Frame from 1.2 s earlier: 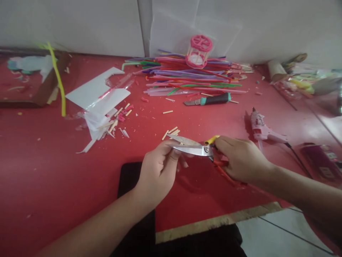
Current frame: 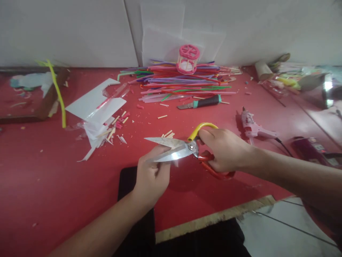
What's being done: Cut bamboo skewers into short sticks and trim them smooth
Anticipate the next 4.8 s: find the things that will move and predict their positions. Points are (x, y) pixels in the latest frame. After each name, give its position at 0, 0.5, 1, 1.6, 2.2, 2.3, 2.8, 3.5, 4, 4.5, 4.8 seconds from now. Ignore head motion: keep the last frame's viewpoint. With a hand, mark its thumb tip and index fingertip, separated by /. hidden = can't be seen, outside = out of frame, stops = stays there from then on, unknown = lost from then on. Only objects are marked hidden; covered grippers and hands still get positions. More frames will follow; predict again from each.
scissors with red and yellow handles: (192, 148) (188, 134) (199, 151) (199, 151) (199, 152) (199, 152) (199, 153) (200, 151) (210, 123) (204, 119) (204, 119)
short bamboo stick: hidden (165, 145) hidden hidden hidden hidden hidden hidden (172, 147) (164, 140) (167, 142)
left hand: (169, 155)/(176, 165) (165, 146)/(173, 153) (168, 159)/(175, 170) (170, 159)/(174, 169) (171, 161)/(178, 165) (172, 160)/(178, 165) (173, 160)/(180, 166) (174, 158)/(175, 175) (174, 148)/(182, 157) (165, 142)/(171, 155) (168, 142)/(174, 153)
right hand: (202, 155)/(201, 146) (195, 144)/(195, 136) (207, 157)/(207, 148) (208, 156)/(211, 148) (208, 158)/(211, 150) (207, 158)/(210, 150) (208, 159)/(209, 149) (208, 156)/(215, 152) (210, 130)/(223, 132) (213, 106)/(203, 103) (209, 105)/(206, 102)

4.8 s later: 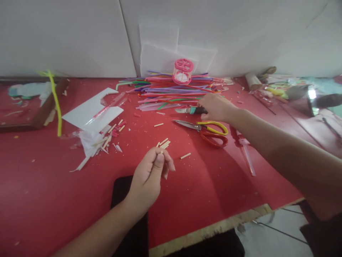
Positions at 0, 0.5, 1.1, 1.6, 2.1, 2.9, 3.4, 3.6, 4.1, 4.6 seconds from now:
black and teal utility knife: (199, 110) (189, 153) (186, 161) (186, 165) (192, 152) (189, 163) stops
short bamboo stick: (162, 151) hidden hidden hidden (179, 168) (177, 163) stops
left hand: (163, 152)/(169, 163) (170, 166)/(171, 166) (186, 173)/(170, 182) (188, 174)/(177, 178) (179, 168)/(182, 178) (173, 169)/(183, 171) (173, 169)/(183, 171) (173, 170)/(183, 171) (172, 171)/(184, 173) (171, 171)/(182, 174)
right hand: (204, 114)/(201, 110) (182, 166)/(181, 150) (184, 174)/(180, 157) (183, 174)/(175, 159) (188, 159)/(183, 151) (183, 172)/(181, 161) stops

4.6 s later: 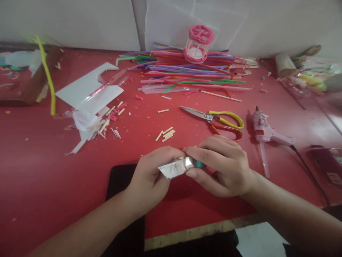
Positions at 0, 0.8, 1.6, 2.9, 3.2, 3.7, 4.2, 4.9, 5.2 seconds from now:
black and teal utility knife: (200, 163) (203, 158) (201, 165) (202, 165) (202, 164) (205, 156) (200, 164) (203, 168) (223, 125)
left hand: (173, 164)/(186, 170) (170, 159)/(182, 155) (173, 166)/(184, 163) (174, 166)/(183, 163) (173, 166)/(181, 165) (170, 158)/(180, 158) (169, 165)/(183, 162) (179, 169)/(181, 170) (178, 176)/(186, 187)
right hand: (189, 171)/(186, 154) (189, 166)/(190, 153) (187, 175)/(187, 159) (189, 173)/(189, 160) (186, 173)/(190, 160) (190, 162)/(190, 154) (186, 172)/(185, 159) (187, 180)/(189, 165) (211, 137)/(210, 136)

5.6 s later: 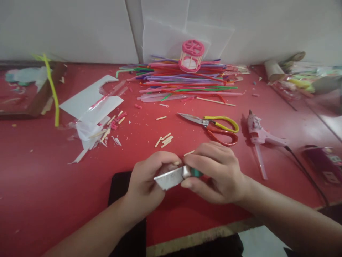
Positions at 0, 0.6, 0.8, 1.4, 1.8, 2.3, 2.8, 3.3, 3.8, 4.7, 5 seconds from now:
black and teal utility knife: (198, 173) (197, 171) (197, 171) (197, 172) (197, 173) (213, 143) (210, 138) (208, 132) (212, 127) stops
short bamboo stick: (177, 163) (177, 164) (178, 165) (178, 166) (177, 167) (174, 167) (170, 156) (159, 148) (163, 150) (171, 152) (175, 155)
short bamboo stick: (189, 153) (189, 153) (189, 153) (189, 153) (189, 153) (189, 153) (189, 153) (189, 153) (189, 153) (184, 150) (179, 156)
left hand: (174, 169)/(180, 168) (170, 171)/(181, 170) (171, 172)/(181, 169) (171, 171)/(181, 170) (169, 173)/(181, 174) (170, 166)/(180, 173) (167, 158)/(173, 155) (164, 147)/(159, 148) (177, 159)/(180, 159) (173, 152)/(169, 144) (178, 157)/(171, 146)
right hand: (184, 179)/(186, 165) (184, 178)/(186, 166) (183, 179)/(185, 166) (184, 180)/(186, 169) (183, 182)/(186, 169) (201, 143)/(202, 142) (196, 140)/(198, 133) (202, 135)/(198, 122) (209, 130)/(203, 116) (194, 154)/(187, 149) (182, 163)/(188, 159)

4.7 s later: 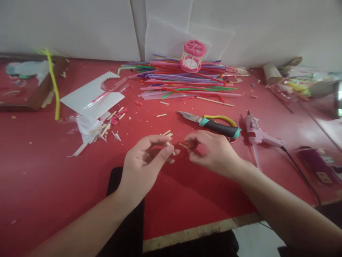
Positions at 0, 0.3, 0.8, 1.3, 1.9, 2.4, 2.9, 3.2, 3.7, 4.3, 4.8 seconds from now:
short bamboo stick: (170, 148) (175, 151) (175, 154) (178, 158) (179, 159) (182, 161) (179, 150) (177, 151) (176, 148) (183, 146) (182, 158)
short bamboo stick: (183, 146) (178, 151) (178, 154) (180, 158) (181, 159) (184, 161) (181, 150) (180, 151) (179, 148) (185, 149) (184, 158)
short bamboo stick: (166, 140) (166, 140) (166, 140) (166, 140) (166, 140) (166, 140) (166, 140) (166, 140) (173, 146) (176, 148) (177, 148)
left hand: (172, 147)/(168, 140) (178, 152)/(170, 142) (176, 152)/(171, 145) (182, 156)/(173, 147) (182, 157)/(173, 147) (169, 141)/(174, 143) (154, 136)/(154, 135) (160, 144)/(160, 142) (168, 146)/(167, 150) (180, 149)/(177, 160) (182, 152)/(180, 159)
right hand: (192, 151)/(186, 145) (181, 158)/(187, 154) (180, 168)/(179, 147) (179, 167)/(179, 150) (180, 168)/(178, 153) (181, 169)/(181, 154) (180, 157)/(180, 146) (180, 159)/(178, 146) (178, 155)/(178, 141) (180, 158)/(184, 139) (179, 167)/(181, 151)

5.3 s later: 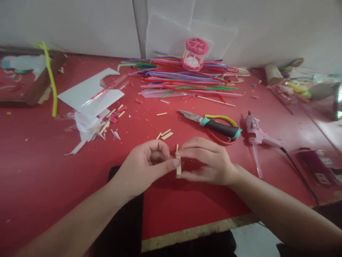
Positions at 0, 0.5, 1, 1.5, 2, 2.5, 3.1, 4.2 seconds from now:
black and teal utility knife: (211, 124) (211, 124) (211, 124) (206, 124) (204, 131) (200, 142) (195, 151) (196, 154)
short bamboo stick: (177, 166) (177, 164) (174, 151) stops
short bamboo stick: (180, 166) (180, 164) (179, 143) stops
short bamboo stick: (177, 152) (177, 152) (161, 140) (169, 147) hidden hidden (168, 154) (171, 154)
left hand: (182, 164)/(167, 160) (180, 160)/(162, 158) (166, 139)/(159, 136) (169, 147)/(167, 148) (170, 152)/(168, 150) (166, 154)/(169, 156) (168, 160)/(169, 155) (166, 161)/(172, 156)
right hand: (177, 176)/(177, 158) (179, 173)/(177, 156) (185, 153)/(180, 137) (205, 129)/(203, 121) (201, 133)/(197, 122) (201, 150)/(185, 147) (185, 161)/(180, 152) (195, 160)/(175, 163)

